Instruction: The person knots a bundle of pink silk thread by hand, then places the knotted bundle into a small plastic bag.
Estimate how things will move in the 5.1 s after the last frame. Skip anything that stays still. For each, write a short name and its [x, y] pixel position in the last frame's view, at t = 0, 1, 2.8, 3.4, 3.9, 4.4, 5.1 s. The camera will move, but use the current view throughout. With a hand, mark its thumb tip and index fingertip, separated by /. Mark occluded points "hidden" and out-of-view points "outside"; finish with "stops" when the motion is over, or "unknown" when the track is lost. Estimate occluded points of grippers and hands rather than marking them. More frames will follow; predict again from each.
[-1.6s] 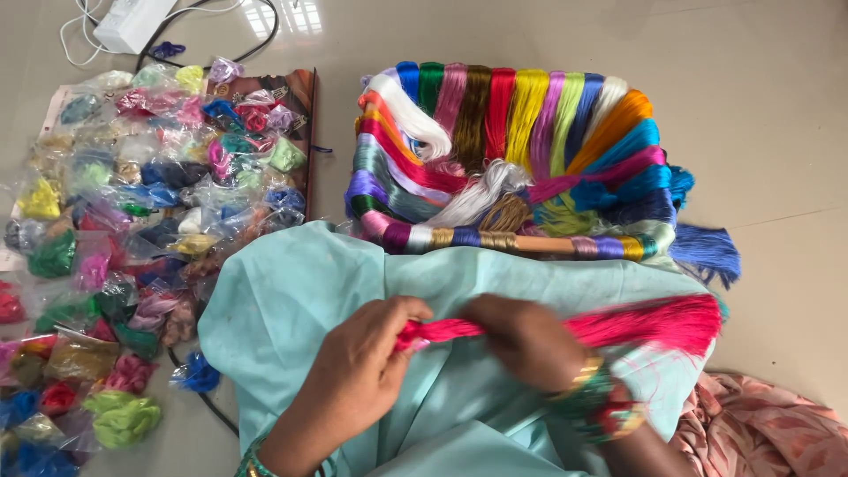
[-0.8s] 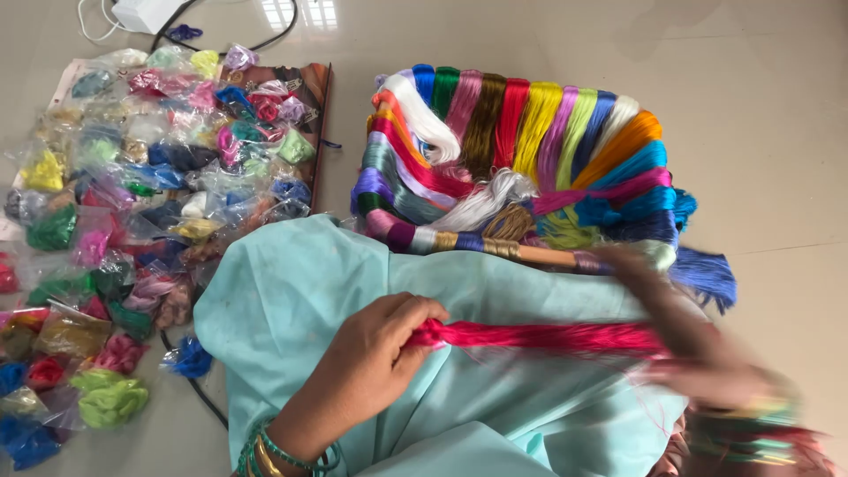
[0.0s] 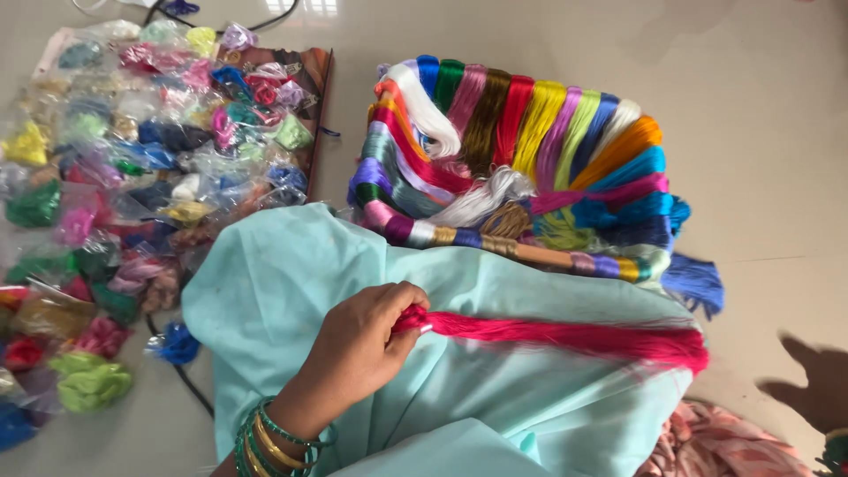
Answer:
pink silk thread bundle: [556, 335] [546, 335] [549, 336] [531, 343] [575, 352] [538, 332] [596, 353]
left hand: [417, 328]/[417, 311] [404, 318]/[402, 298] [410, 334]/[416, 313] [397, 345]/[405, 326] [444, 366]/[451, 344] [388, 341]/[397, 318] [412, 354]/[427, 330]
right hand: [748, 367]/[759, 321] [709, 396]/[708, 345] unknown

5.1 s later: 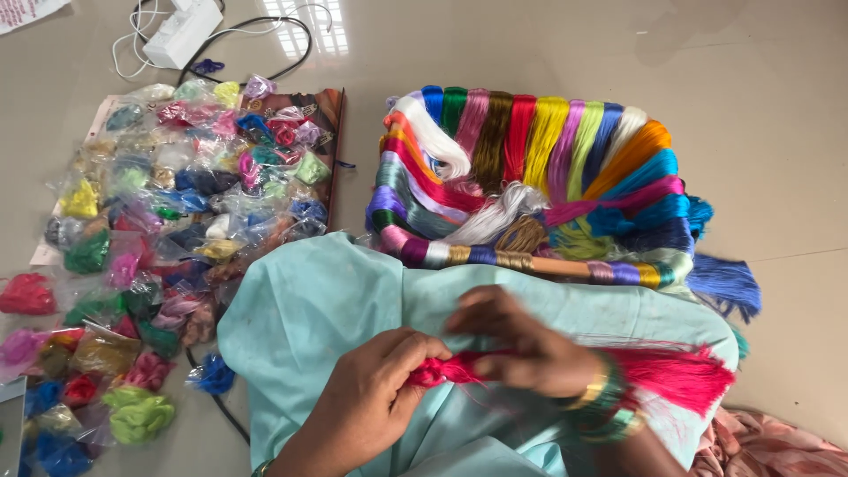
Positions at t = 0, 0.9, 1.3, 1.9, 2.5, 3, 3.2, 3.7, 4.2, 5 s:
pink silk thread bundle: [607, 366] [560, 349] [528, 338] [564, 348] [567, 356] [579, 363] [581, 364] [583, 347] [566, 351] [561, 357]
left hand: [425, 377]/[437, 352] [412, 367]/[423, 342] [373, 366]/[387, 343] [422, 351]/[431, 331] [399, 368]/[411, 350] [444, 360]/[446, 341] [442, 364]/[444, 337] [417, 353]/[423, 336] [430, 356]/[438, 336] [414, 364]/[421, 347]
right hand: [491, 372]/[469, 311] [590, 349]/[597, 275] [607, 339]/[582, 314] [664, 332]/[680, 269] [728, 358]/[701, 338] [681, 320]/[667, 256] [466, 390]/[454, 291] [769, 353]/[744, 334] [554, 309]/[531, 274] [760, 322]/[748, 308]

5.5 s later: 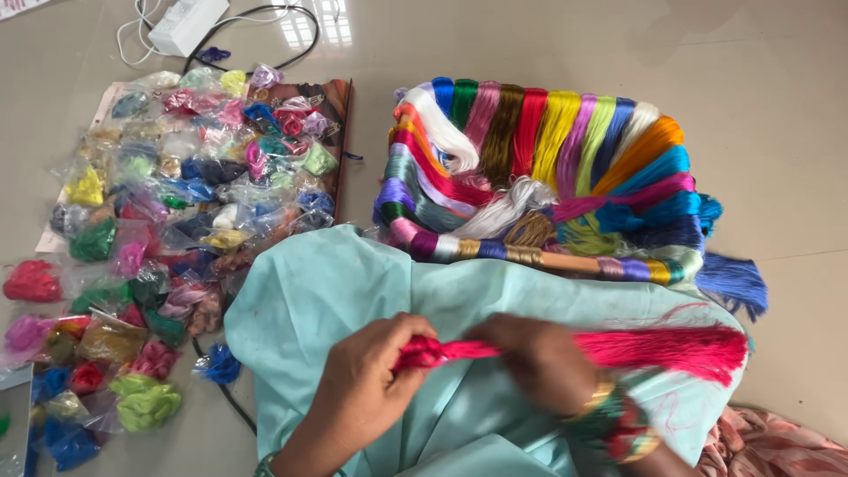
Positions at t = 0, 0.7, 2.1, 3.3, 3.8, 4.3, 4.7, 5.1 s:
pink silk thread bundle: [583, 348] [594, 353] [557, 342] [598, 352] [605, 355] [535, 348] [549, 337] [588, 351]
left hand: [432, 367]/[430, 338] [465, 366]/[458, 345] [467, 361]/[479, 328] [455, 361]/[471, 330] [454, 353]/[463, 335] [468, 356]/[482, 331] [409, 338]/[411, 319] [443, 352]/[450, 330]
right hand: [512, 360]/[474, 328] [775, 347]/[744, 277] [530, 383]/[510, 275] [497, 391]/[464, 320] [793, 370]/[768, 355] [520, 364]/[492, 292] [686, 349]/[670, 326] unknown

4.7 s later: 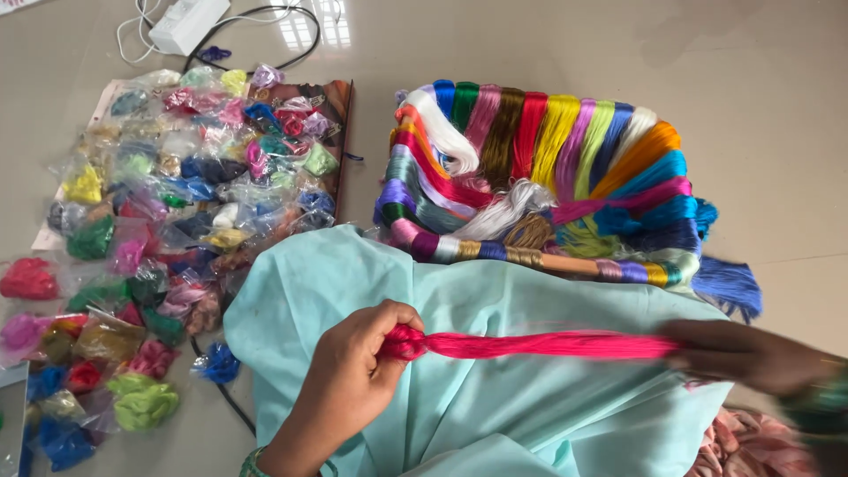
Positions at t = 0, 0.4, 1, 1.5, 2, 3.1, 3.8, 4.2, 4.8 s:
pink silk thread bundle: [550, 344] [590, 361] [546, 346] [611, 354] [608, 347] [525, 329] [618, 343] [516, 318] [599, 367]
left hand: [411, 346]/[413, 327] [444, 360]/[452, 338] [402, 354]/[411, 335] [477, 361]/[487, 344] [445, 353]/[457, 329] [453, 351]/[445, 324] [496, 319]/[502, 292] [424, 311]/[439, 280] [463, 364]/[467, 341]

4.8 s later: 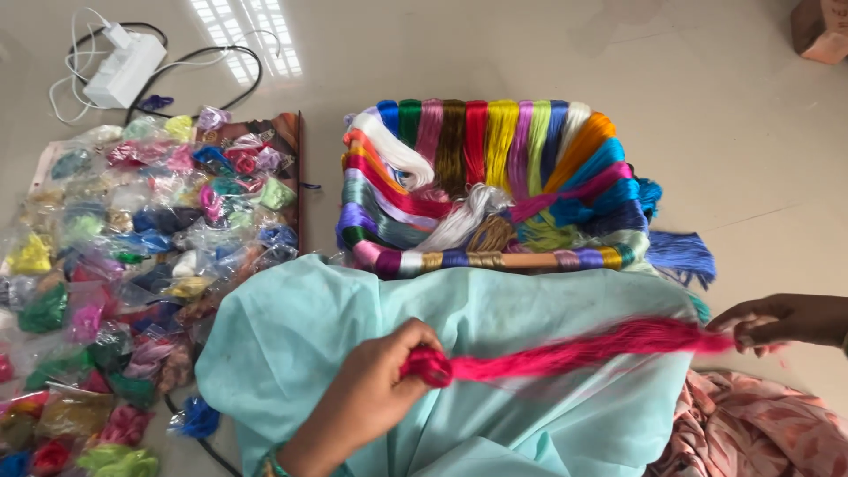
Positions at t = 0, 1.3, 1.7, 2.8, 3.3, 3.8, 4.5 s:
pink silk thread bundle: [567, 355] [543, 330] [573, 321] [489, 321] [483, 322] [474, 337] [408, 366]
left hand: [429, 375]/[430, 352] [415, 349]/[413, 332] [410, 335]/[415, 311] [338, 354]/[342, 331] [455, 300]/[458, 225] [493, 275]/[497, 292] [485, 325]/[499, 328]
right hand: [740, 335]/[720, 320] [756, 323]/[739, 320] [439, 375]/[427, 344] [608, 314]/[597, 315] [584, 319]/[571, 308] [552, 326]/[537, 309] [478, 294]/[479, 295]

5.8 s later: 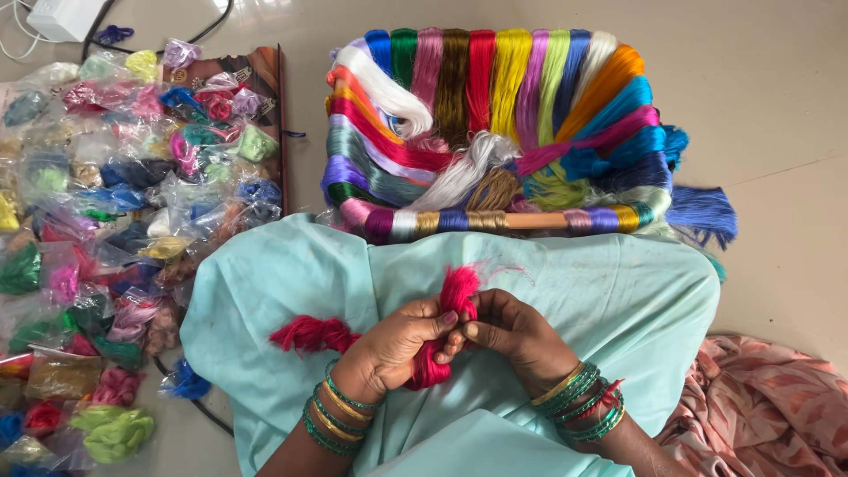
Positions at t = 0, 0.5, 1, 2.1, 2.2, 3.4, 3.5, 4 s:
pink silk thread bundle: [427, 366] [423, 371] [423, 365] [371, 364] [372, 363] [372, 360] [370, 359] [418, 369]
left hand: [453, 316]/[461, 320] [448, 324]/[460, 331] [453, 323]/[466, 317] [449, 320]/[432, 292] [443, 322]/[421, 294] [445, 327]/[454, 313] [447, 327]/[454, 318] [441, 323]/[437, 313]
right hand: [471, 329]/[463, 314] [471, 338]/[469, 330] [480, 333]/[483, 322] [472, 343]/[448, 307] [468, 346]/[440, 309] [479, 331]/[480, 313] [481, 333]/[478, 316] [482, 349]/[463, 324]

